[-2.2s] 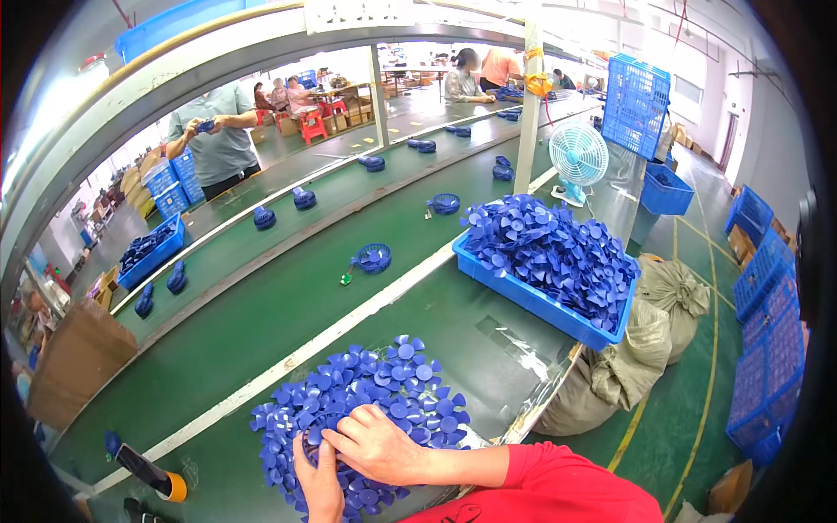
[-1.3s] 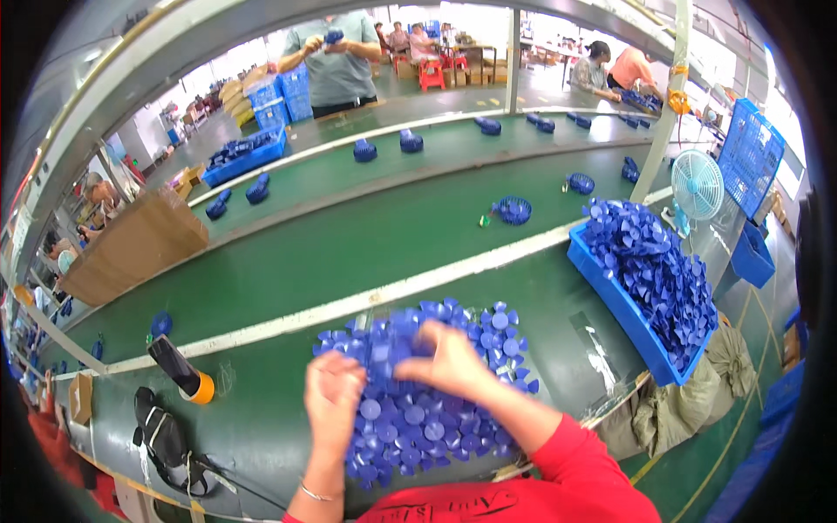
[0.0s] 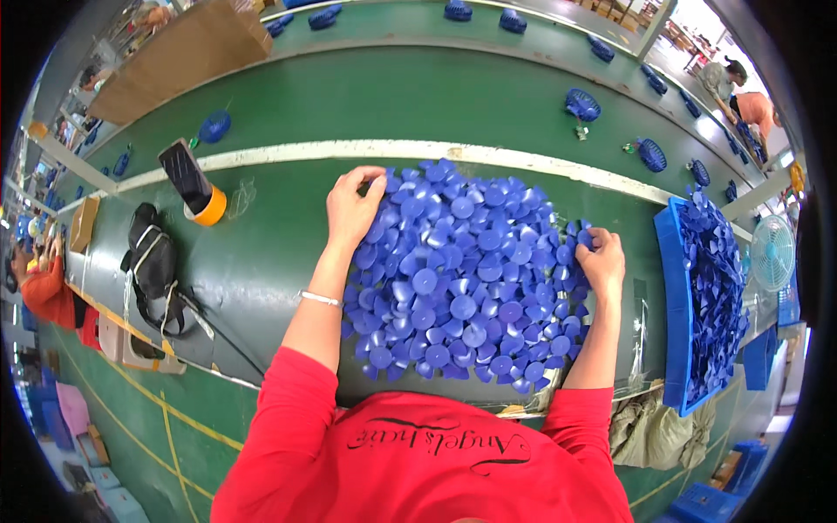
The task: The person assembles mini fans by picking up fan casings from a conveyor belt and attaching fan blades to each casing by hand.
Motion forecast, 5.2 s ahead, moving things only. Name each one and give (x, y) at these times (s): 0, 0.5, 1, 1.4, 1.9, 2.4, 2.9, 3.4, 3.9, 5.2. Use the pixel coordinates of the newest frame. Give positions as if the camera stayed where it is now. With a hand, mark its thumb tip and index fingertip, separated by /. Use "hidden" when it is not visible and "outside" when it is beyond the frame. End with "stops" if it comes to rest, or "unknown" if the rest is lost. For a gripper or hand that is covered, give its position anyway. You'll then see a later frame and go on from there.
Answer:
blue plastic fan blade: (583, 237) (587, 227) (553, 208) (586, 187) (586, 197) (580, 223) (588, 232) stops
blue plastic fan blade: hidden hidden hidden hidden hidden hidden (568, 287) (597, 287) (575, 261) hidden
left hand: (382, 181)/(380, 174) (378, 181)/(376, 175) (380, 182)/(380, 177) (377, 181)/(378, 177) (330, 173)/(324, 195) (349, 171)/(332, 196) (351, 172)/(335, 196) stops
right hand: (584, 247)/(593, 232) (583, 235)/(594, 226) (551, 223)/(565, 204) (592, 195)/(590, 189) (586, 206)/(597, 202) (576, 241)/(587, 233) (558, 298)/(573, 287) (599, 292)/(613, 297) (577, 306)/(583, 296) (557, 267)/(561, 254)

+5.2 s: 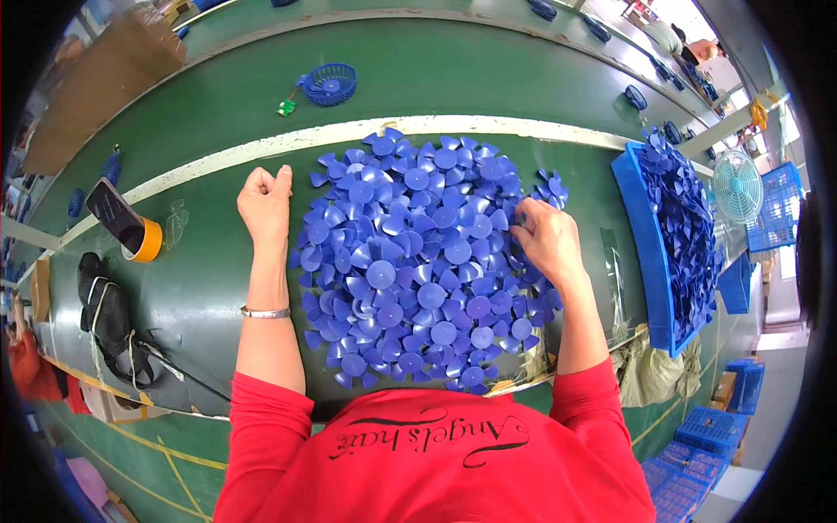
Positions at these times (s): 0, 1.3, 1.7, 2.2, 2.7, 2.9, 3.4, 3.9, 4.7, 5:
blue round fan casing: (330, 84) (394, 77) (361, 62) (406, 122) (510, 206) (493, 237) (401, 127) (404, 2) stops
blue round fan casing: (111, 167) (111, 167) (111, 167) (111, 167) (111, 167) (111, 167) (111, 167) (200, 126) (203, 226) (241, 384)
blue plastic fan blade: hidden (540, 190) (538, 197) (461, 155) (403, 184) (398, 210) (422, 149) (450, 60) hidden hidden
blue plastic fan blade: hidden hidden hidden hidden hidden hidden hidden (521, 214) (520, 208) (375, 267)
left hand: (286, 168)/(272, 197) (373, 79)/(373, 54) (338, 81)/(335, 72) (335, 125)/(362, 123) (406, 199)/(392, 177) (404, 221)/(390, 197) (395, 157)/(375, 129) (199, 135)/(191, 151) (300, 170)/(314, 161) (398, 213)/(403, 190)
right hand: (520, 229)/(521, 214) (562, 201)/(558, 182) (558, 205)/(544, 185) (484, 177)/(501, 134) (425, 224)/(456, 156) (405, 237)/(433, 181) (416, 174)/(446, 149) (524, 223)/(526, 199) (514, 203)/(530, 171) (447, 249)/(448, 209)

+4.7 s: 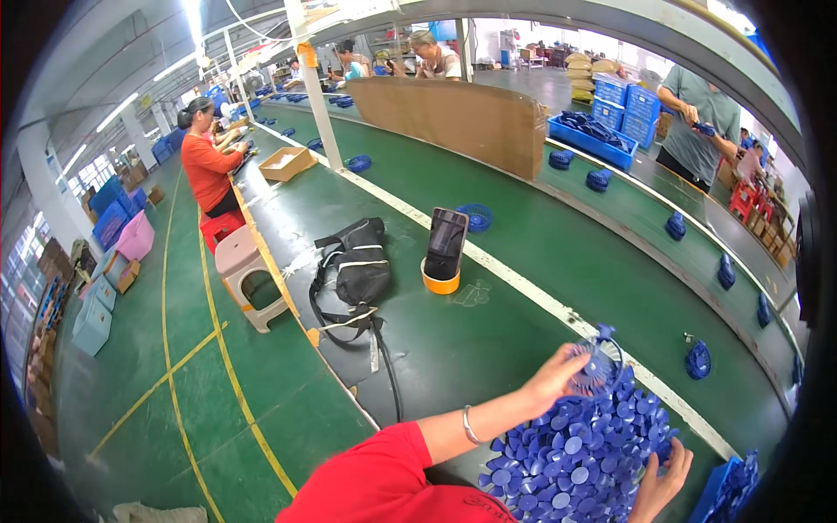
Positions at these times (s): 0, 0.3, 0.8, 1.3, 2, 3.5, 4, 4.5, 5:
blue round fan casing: (592, 366) (618, 435) (610, 457) (608, 449) (704, 384) (756, 404) stops
blue round fan casing: (475, 217) (475, 217) (475, 217) (475, 217) (475, 217) (610, 436) (613, 446) (694, 376) (713, 389)
blue plastic fan blade: (662, 451) (626, 432) (614, 452) (604, 446) (700, 383) (752, 386) hidden hidden hidden
blue plastic fan blade: hidden hidden hidden hidden hidden (580, 422) (571, 427) (652, 358) (687, 357)
left hand: (584, 353)/(590, 352) (614, 417)/(618, 406) (603, 452)/(608, 424) (593, 453)/(596, 428) (552, 303)/(549, 302) (585, 430)/(585, 412) (574, 445)/(579, 425) (563, 355)/(562, 339) (521, 320)/(523, 316)
right hand: (653, 452)/(674, 439) (615, 451)/(636, 432) (597, 462)/(635, 435) (583, 453)/(610, 450) (677, 414)/(690, 407) (583, 445)/(603, 428) (564, 450)/(597, 440) (663, 385)/(672, 378) (673, 473)/(674, 470)

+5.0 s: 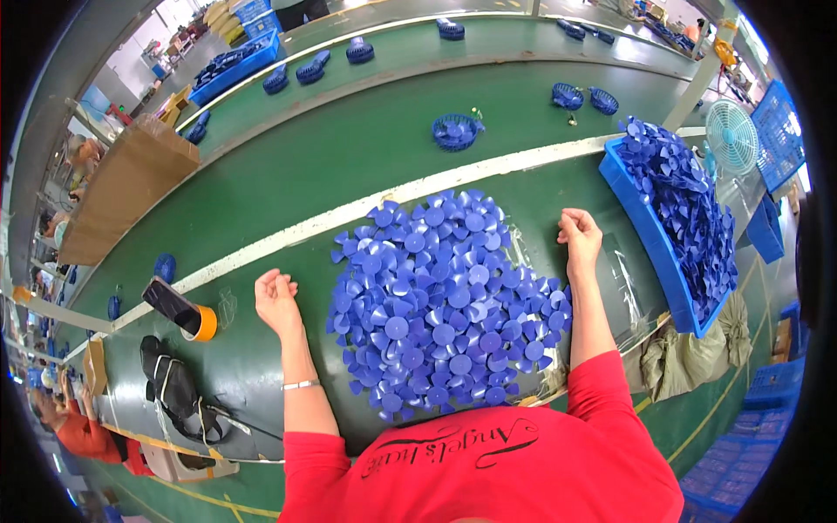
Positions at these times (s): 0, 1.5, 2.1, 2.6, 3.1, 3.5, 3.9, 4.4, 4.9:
blue round fan casing: (163, 269) (163, 269) (163, 269) (163, 269) (163, 269) (163, 269) (163, 269) (163, 269) (298, 199)
blue plastic fan blade: hidden (500, 218) (498, 218) hidden hidden hidden hidden (512, 191) (522, 193)
left hand: (279, 276)/(278, 271) (350, 241)/(346, 236) (350, 237)/(348, 233) (349, 237)/(347, 234) (350, 237)/(348, 233) (349, 237)/(347, 234) (345, 235)/(344, 235) (321, 246)/(321, 265) (294, 209)/(286, 225)
right hand: (564, 215)/(562, 212) (499, 236)/(491, 207) (476, 227)/(484, 210) unknown

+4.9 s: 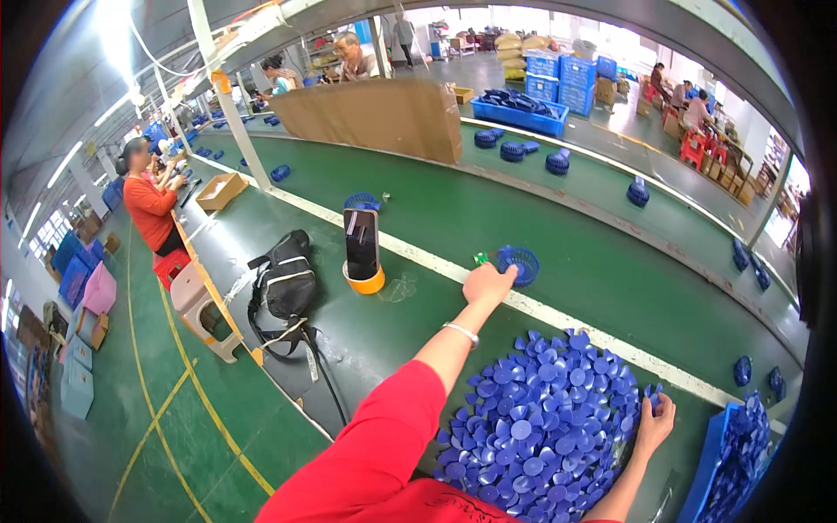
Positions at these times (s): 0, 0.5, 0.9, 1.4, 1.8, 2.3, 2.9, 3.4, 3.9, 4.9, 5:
blue round fan casing: (518, 265) (569, 299) (661, 494) (624, 504) (589, 472) (695, 368) (767, 404) stops
blue plastic fan blade: (653, 395) (661, 385) (572, 403) (555, 418) (533, 426) (649, 339) (710, 331) hidden hidden hidden hidden
blue plastic fan blade: hidden hidden hidden hidden hidden hidden (630, 417) (631, 413) (650, 401) stops
left hand: (511, 270)/(491, 273) (534, 280)/(530, 279) (551, 385)/(552, 367) (540, 421)/(539, 394) (531, 435)/(532, 413) (470, 315)/(471, 309) (484, 317)/(483, 313) (488, 315)/(487, 311) (487, 315)/(485, 311) (486, 314)/(469, 326) (487, 315)/(470, 326)
right hand: (648, 403)/(661, 396) (653, 396)/(667, 384) (550, 424)/(571, 404) (540, 434)/(578, 410) (522, 438)/(552, 435) (652, 372)/(663, 364) (628, 424)/(638, 420) (626, 424)/(637, 411) (647, 412)/(660, 405) stops

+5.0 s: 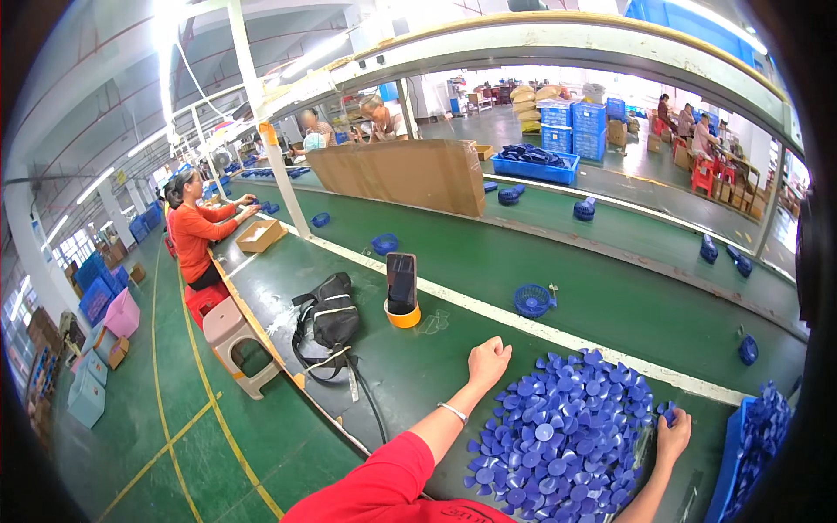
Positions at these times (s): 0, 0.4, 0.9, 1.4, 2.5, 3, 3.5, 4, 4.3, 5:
blue round fan casing: (531, 299) (531, 299) (531, 299) (531, 299) (568, 370) (573, 425) (568, 438) (576, 428) (674, 363) (708, 343)
blue plastic fan blade: (667, 412) (666, 411) (667, 415) (667, 413) (675, 404) (573, 424) (567, 437) (572, 426) (673, 362) (708, 341)
left hand: (510, 345)/(495, 356) (509, 344)/(496, 355) (510, 347)/(496, 357) (547, 320)/(534, 324) (560, 381)/(558, 360) (550, 414)/(557, 406) (559, 445)/(553, 418) (563, 432)/(556, 413) (501, 344)/(503, 345) (490, 350)/(491, 347)
right hand: (664, 421)/(675, 414) (664, 420)/(675, 413) (663, 423)/(674, 418) (661, 420)/(673, 415) (672, 411)/(681, 404) (552, 448)/(568, 425) (549, 452)/(581, 427) (554, 442)/(580, 432) (675, 389)/(685, 384) (635, 442)/(637, 422)

